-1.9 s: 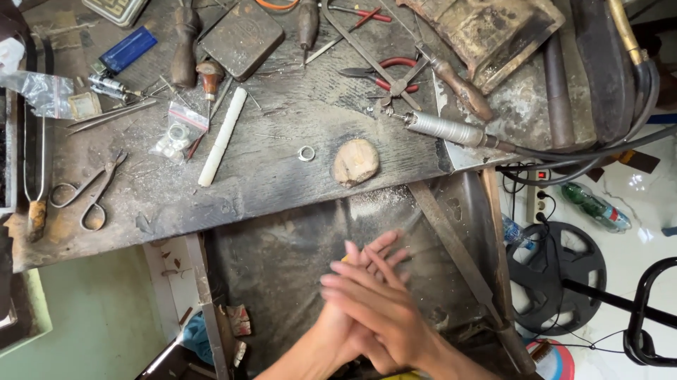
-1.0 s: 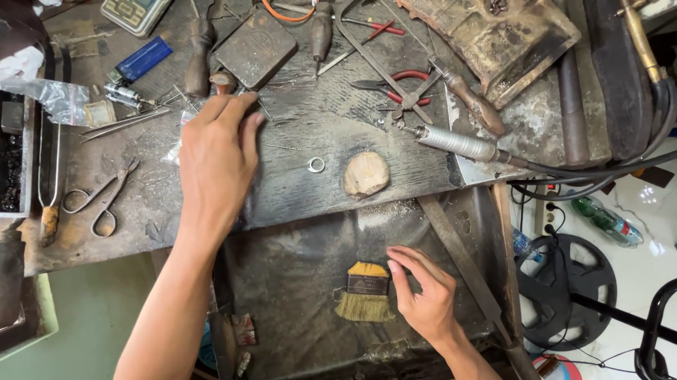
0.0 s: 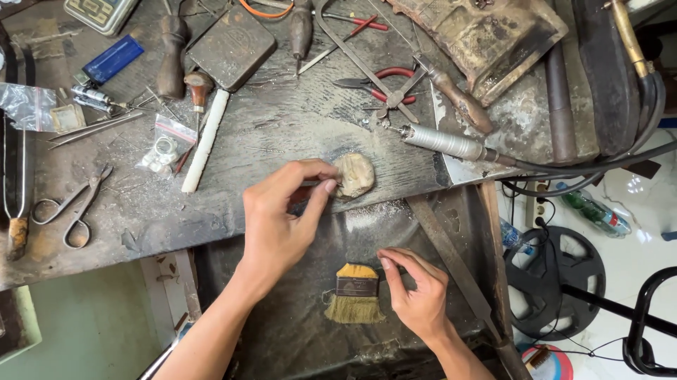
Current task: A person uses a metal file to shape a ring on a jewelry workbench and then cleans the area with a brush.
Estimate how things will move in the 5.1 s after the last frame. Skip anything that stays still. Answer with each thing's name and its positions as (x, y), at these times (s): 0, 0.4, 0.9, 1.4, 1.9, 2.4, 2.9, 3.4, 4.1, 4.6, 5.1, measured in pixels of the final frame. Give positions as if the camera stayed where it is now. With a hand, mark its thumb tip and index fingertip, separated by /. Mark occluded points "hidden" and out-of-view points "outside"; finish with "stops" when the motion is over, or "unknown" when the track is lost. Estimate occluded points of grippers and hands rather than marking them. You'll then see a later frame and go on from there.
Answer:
silver ring: (299, 167) (299, 167) (299, 167) (299, 167) (299, 167) (308, 166) (307, 173) (313, 184) (316, 181) (321, 188) (338, 187)
flat metal file with wooden handle: (172, 27) (172, 27) (172, 27) (172, 27) (172, 27) (172, 27) (172, 27) (172, 27) (180, 28) (381, 212) (379, 241)
left hand: (330, 180)/(335, 175) (329, 180)/(336, 173) (337, 185)/(341, 168) (339, 202)/(337, 178) (344, 278)/(348, 268) (302, 173)/(299, 166) (310, 187)/(305, 176) (315, 194)/(305, 188) (311, 190)/(304, 184) (321, 197)/(316, 194) (336, 195)/(335, 189)
right hand: (384, 261)/(380, 252) (383, 262)/(379, 252) (383, 261)/(378, 252) (381, 268)/(381, 245) (401, 266)/(388, 239) (450, 276)/(451, 259) (418, 111)/(411, 95) (240, 96)/(235, 79) outside/(189, 6) (408, 274)/(396, 214) (389, 308)/(392, 271)

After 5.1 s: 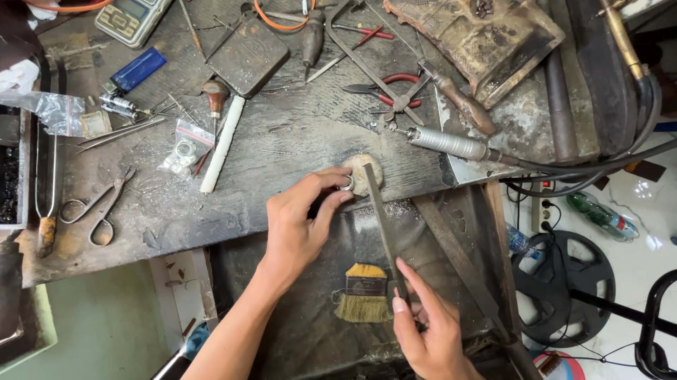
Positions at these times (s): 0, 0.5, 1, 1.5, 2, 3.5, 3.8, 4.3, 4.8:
flat metal file with wooden handle: (387, 237) (372, 241) (372, 239) (359, 186) (383, 238) (372, 233) (356, 175) (372, 249) (365, 190)
left hand: (346, 190)/(346, 185) (347, 187)/(342, 186) (344, 179)/(342, 182) stops
right hand: (398, 302)/(400, 265) (389, 298)/(383, 269) (383, 292)/(378, 263) (365, 240)/(366, 213) (388, 290)/(387, 263) (373, 281)/(377, 256) (359, 225)/(361, 202) (375, 291)/(377, 267) (366, 247)/(370, 224)

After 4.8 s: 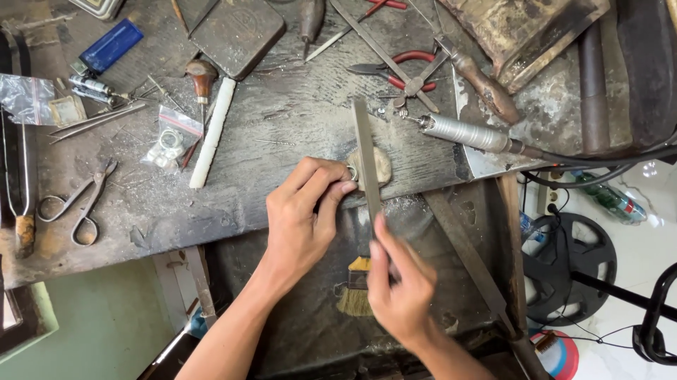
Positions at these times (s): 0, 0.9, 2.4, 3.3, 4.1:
flat metal file with wooden handle: (371, 185) (375, 243) (371, 220) (378, 222) (354, 154)
right hand: (372, 247)/(376, 224) (377, 287)/(381, 264) (374, 268)/(377, 245) (377, 275)/(382, 253) (366, 215)/(365, 191)

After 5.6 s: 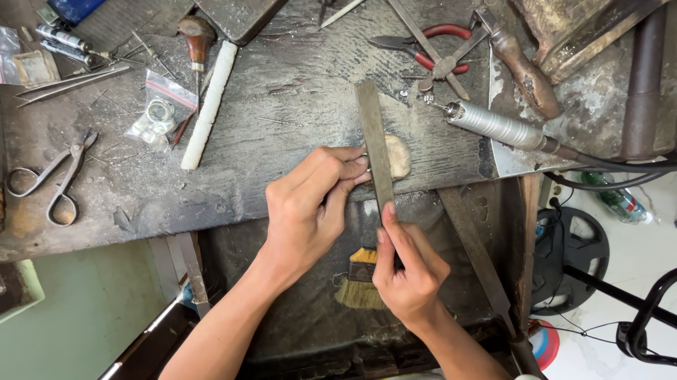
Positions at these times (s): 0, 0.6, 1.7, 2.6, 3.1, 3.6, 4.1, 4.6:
flat metal file with wooden handle: (381, 171) (392, 196) (379, 152) (389, 206) (372, 125) (384, 182) (398, 223) (380, 216)
right hand: (382, 230)/(389, 208) (388, 253)/(398, 233) (383, 215)/(390, 195) (387, 249)/(393, 232) (377, 196)/(383, 176) (382, 236)/(392, 218) (394, 282)/(403, 259) (378, 271)/(381, 245)

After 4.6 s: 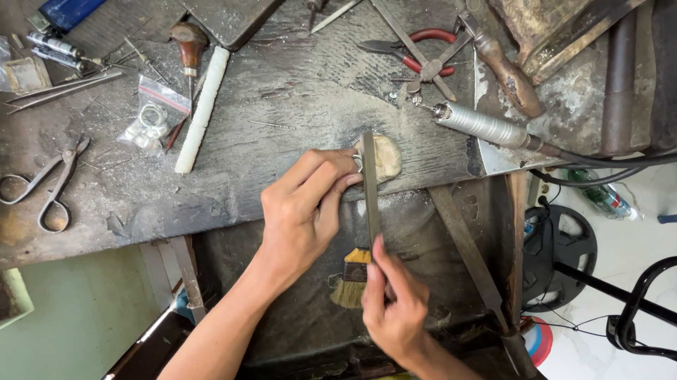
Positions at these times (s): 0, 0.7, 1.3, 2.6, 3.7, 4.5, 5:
flat metal file with wooden handle: (373, 213) (369, 181) (372, 187) (364, 124) (370, 158) (385, 188) (365, 144)
left hand: (348, 167)/(355, 176) (346, 166)/(358, 174) (348, 168)/(357, 174) (348, 169)/(361, 174) (349, 168)/(362, 171) (371, 179)/(357, 170) (355, 167)/(360, 173)
right hand: (373, 267)/(375, 242) (369, 245)/(374, 220) (371, 248)/(378, 225) (370, 194)/(371, 165) (371, 219)/(374, 194) (384, 252)/(393, 225) (378, 211)/(377, 179)

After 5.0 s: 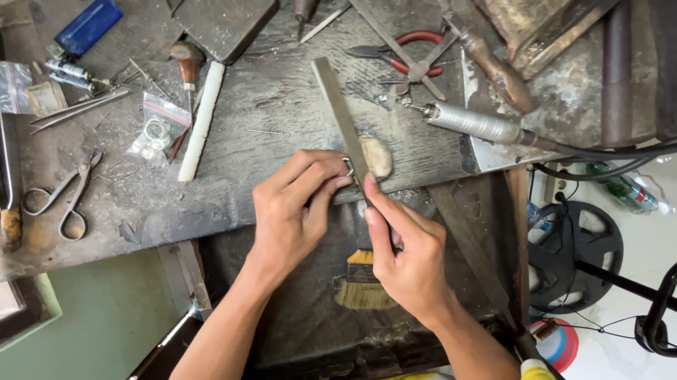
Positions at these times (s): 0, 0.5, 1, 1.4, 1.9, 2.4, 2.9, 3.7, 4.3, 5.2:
flat metal file with wooden handle: (353, 148) (358, 161) (368, 209) (377, 201) (362, 154) (352, 146) (354, 151) (378, 179) (371, 158) (364, 184)
right hand: (369, 212)/(367, 181) (365, 222)/(368, 195) (369, 262)/(373, 238) (378, 264)/(383, 238) (369, 222)/(373, 192) (366, 209)/(364, 178) (367, 214)/(367, 183) (381, 243)/(387, 215) (376, 230)/(381, 198) (368, 241)/(372, 215)

